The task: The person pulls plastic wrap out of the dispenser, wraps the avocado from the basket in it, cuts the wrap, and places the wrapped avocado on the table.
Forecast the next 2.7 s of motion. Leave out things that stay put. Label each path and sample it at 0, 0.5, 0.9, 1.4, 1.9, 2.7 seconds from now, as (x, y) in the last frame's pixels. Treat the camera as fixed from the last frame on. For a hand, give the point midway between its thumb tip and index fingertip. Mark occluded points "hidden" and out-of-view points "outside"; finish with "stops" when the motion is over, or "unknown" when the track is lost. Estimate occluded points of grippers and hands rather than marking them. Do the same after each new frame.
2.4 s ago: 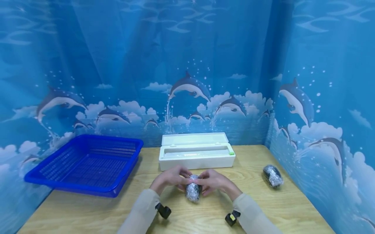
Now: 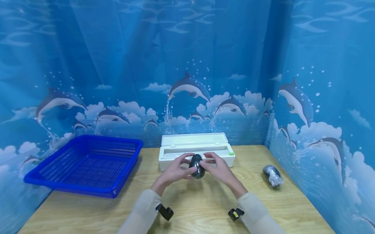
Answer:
plastic-wrapped avocado: (197, 166) (198, 165) (200, 165) (203, 165) (215, 164) hidden
left hand: (196, 162) (197, 163) (198, 162) (200, 161) (212, 160) unknown
right hand: (201, 159) (201, 157) (201, 159) (204, 159) (217, 160) unknown

